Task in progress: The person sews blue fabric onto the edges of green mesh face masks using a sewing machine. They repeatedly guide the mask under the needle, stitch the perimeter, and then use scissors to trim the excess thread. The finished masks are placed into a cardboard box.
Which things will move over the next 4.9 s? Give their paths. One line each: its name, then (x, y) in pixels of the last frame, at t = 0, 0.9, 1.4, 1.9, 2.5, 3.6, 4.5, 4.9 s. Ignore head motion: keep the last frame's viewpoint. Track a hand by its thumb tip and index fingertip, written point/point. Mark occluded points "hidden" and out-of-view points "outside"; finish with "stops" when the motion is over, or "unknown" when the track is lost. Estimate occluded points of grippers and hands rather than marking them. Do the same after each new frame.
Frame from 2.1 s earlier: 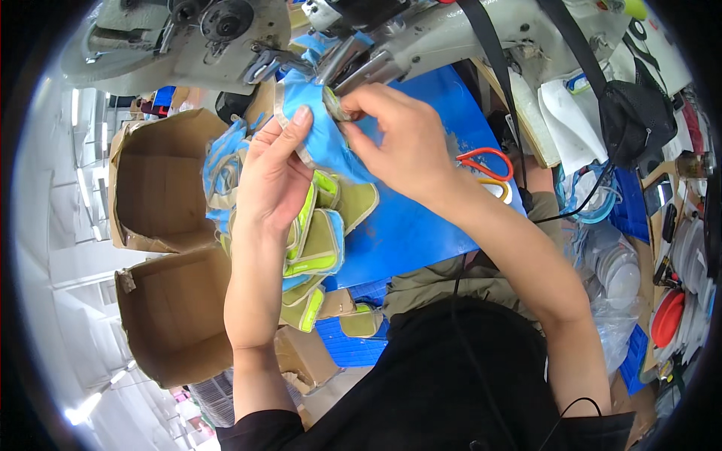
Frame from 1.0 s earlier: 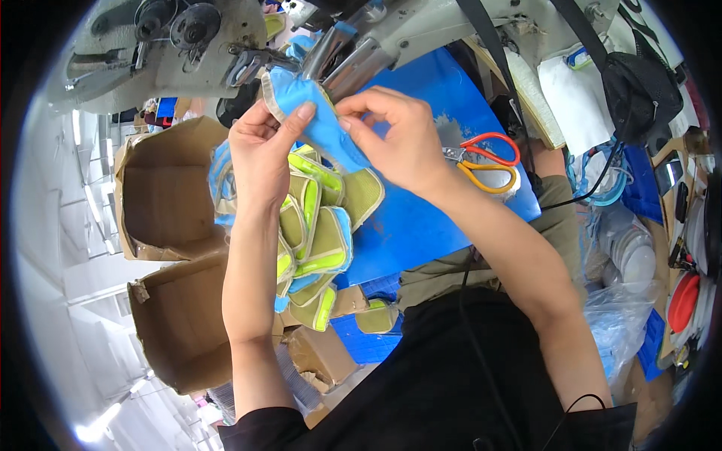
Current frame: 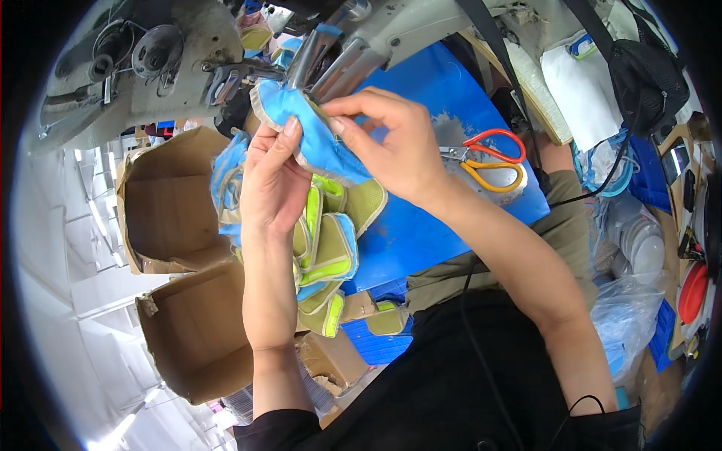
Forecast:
blue and green mesh fabric pouch: (312, 133) (321, 120) (333, 138) (339, 154) (330, 145) (330, 147) (312, 102) (314, 101)
left hand: (288, 126)/(295, 109) (334, 117)/(319, 99) (325, 103)/(308, 86) (326, 102)/(298, 78) (316, 115)/(302, 95) (276, 83)/(276, 68) (287, 92)/(296, 77) (284, 85)/(301, 75)
right hand: (337, 125)/(327, 111) (346, 133)/(348, 116) (344, 133)/(343, 112) (341, 134)/(341, 119) outside (323, 108)/(320, 108) unknown

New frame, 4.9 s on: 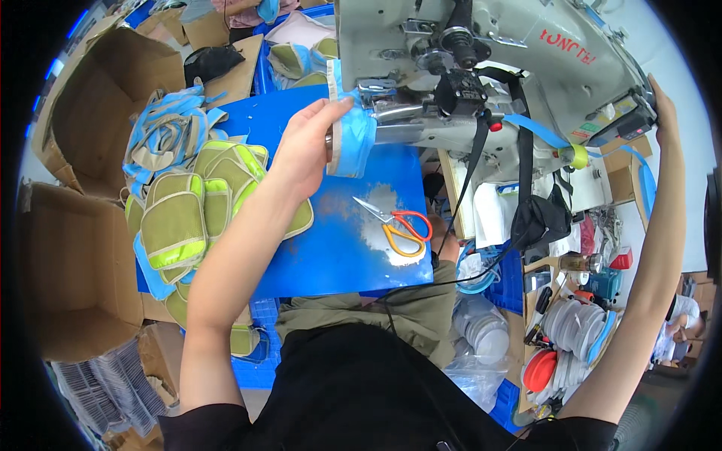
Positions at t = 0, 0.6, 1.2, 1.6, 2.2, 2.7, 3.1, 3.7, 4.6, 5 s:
blue and green mesh fabric pouch: (352, 129) (310, 218) (310, 243) (315, 236) (310, 228) (358, 248) (358, 265) (370, 320) (384, 303) (386, 303)
scissors with red and yellow handles: (395, 225) (395, 225) (389, 243) (383, 259) (383, 242) (391, 228) stops
left hand: (349, 104)/(354, 104) (269, 212)/(288, 199) (256, 225)/(277, 216) (285, 215)/(303, 204) (332, 266)/(327, 256) (339, 270)/(342, 257) (329, 254)/(341, 238) (337, 303)/(363, 303) (363, 296)/(377, 297) (368, 299)/(376, 302)
right hand: (651, 78)/(645, 84) (522, 191)/(527, 175) (394, 260)/(401, 230) (378, 278)/(380, 240) (387, 260)/(398, 235) (386, 271)/(383, 240) (372, 278)/(381, 263) (380, 291)/(405, 299) (404, 270)/(415, 290) (412, 267)/(421, 285)

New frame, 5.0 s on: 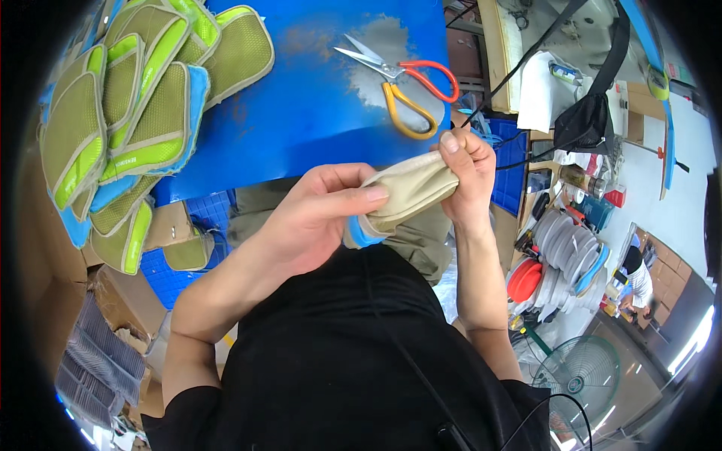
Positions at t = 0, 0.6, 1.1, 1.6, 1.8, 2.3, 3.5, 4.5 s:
blue and green mesh fabric pouch: (403, 194) (393, 181) (372, 136) (338, 112) (343, 118) (296, 116) hidden hidden
left hand: (379, 190)/(391, 195) (366, 179)/(359, 166) (291, 130)/(297, 93) (338, 229)/(364, 236) (340, 227)/(375, 218) (235, 163)/(275, 105) unknown
right hand: (444, 139)/(452, 169) (438, 145)/(454, 165) (436, 126)/(469, 151) (429, 140)/(404, 100) (421, 162)/(420, 94) (454, 120)/(428, 86) outside outside

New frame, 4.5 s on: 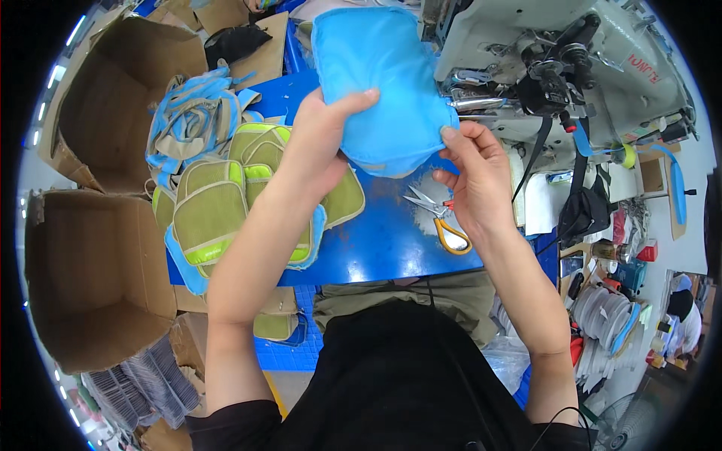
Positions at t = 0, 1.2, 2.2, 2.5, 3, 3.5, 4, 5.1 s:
blue and green mesh fabric pouch: (381, 90) (382, 81) (375, 67) (372, 63) (371, 58) (358, 67) (357, 67) (313, 156)
left hand: (377, 91)/(378, 82) (387, 105)/(375, 77) (379, 98)/(368, 70) (380, 96)/(367, 68) (384, 98)/(370, 69) (379, 107)/(365, 81) (383, 108)/(369, 84) (320, 196)/(308, 174)
right hand: (449, 131)/(454, 129) (438, 123)/(430, 132) (440, 112)/(427, 123) stops

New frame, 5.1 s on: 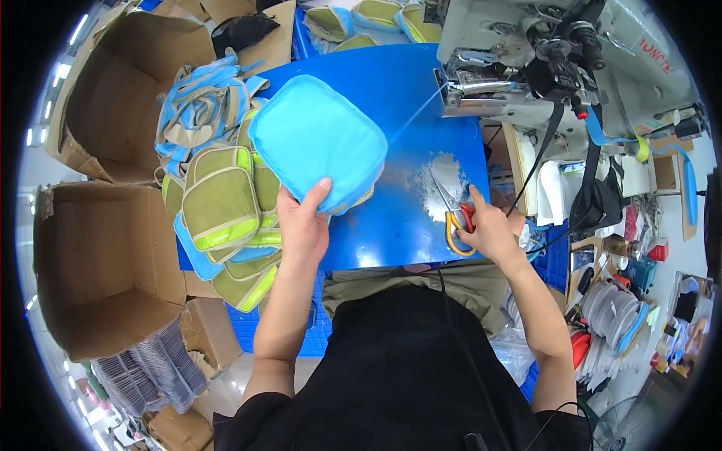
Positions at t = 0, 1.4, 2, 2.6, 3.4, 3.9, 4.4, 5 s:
blue and green mesh fabric pouch: (318, 143) (354, 203) (338, 192) (351, 90) (353, 75) (349, 71) (347, 79) (347, 78)
left hand: (325, 182)/(314, 161) (298, 195)/(322, 184) (220, 164)/(285, 139) (320, 98)/(329, 72) (365, 108)/(355, 73) (378, 135)/(374, 110) (386, 145)/(388, 117) (387, 120)/(374, 96)
right hand: (464, 233)/(476, 188) (461, 204)/(462, 193) (431, 182)/(430, 176) (450, 105)/(439, 107) (457, 106)/(447, 102) (467, 107)/(452, 111) (450, 108)/(445, 114) (447, 103)/(441, 112)

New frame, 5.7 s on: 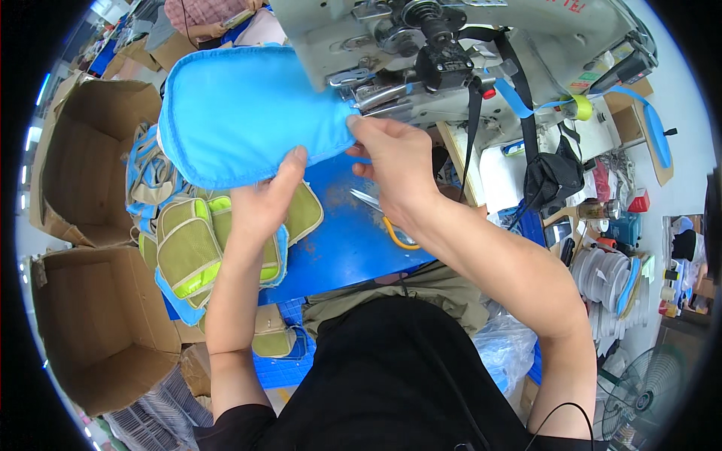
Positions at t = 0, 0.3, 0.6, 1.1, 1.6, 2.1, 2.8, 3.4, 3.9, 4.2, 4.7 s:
blue and green mesh fabric pouch: (254, 116) (253, 114) (251, 112) (248, 117) (248, 133) (266, 152) (275, 165) (296, 228) (287, 217) (285, 219) (250, 84)
scissors with red and yellow handles: (393, 216) (393, 216) (393, 216) (393, 216) (393, 216) (393, 216) (393, 216) (393, 216) (397, 228) (372, 224) (411, 226)
left hand: (300, 152)/(285, 131) (298, 147)/(286, 129) (299, 145)/(288, 128) (303, 144)/(291, 130) (321, 148)/(310, 129) (346, 167)/(336, 150) (337, 177)/(329, 160) (267, 241)/(278, 223) (253, 226)/(270, 214) (259, 225)/(275, 214) (267, 95)/(268, 89)
right hand: (352, 120)/(351, 129) (350, 115)/(351, 129) (346, 114)/(347, 129) (346, 114)/(346, 126) (345, 115)/(342, 125) (435, 134)/(431, 125) (650, 34)/(641, 36) (436, 223)/(439, 200) (398, 254)/(397, 211) (369, 253)/(373, 205) (406, 247)/(405, 214)

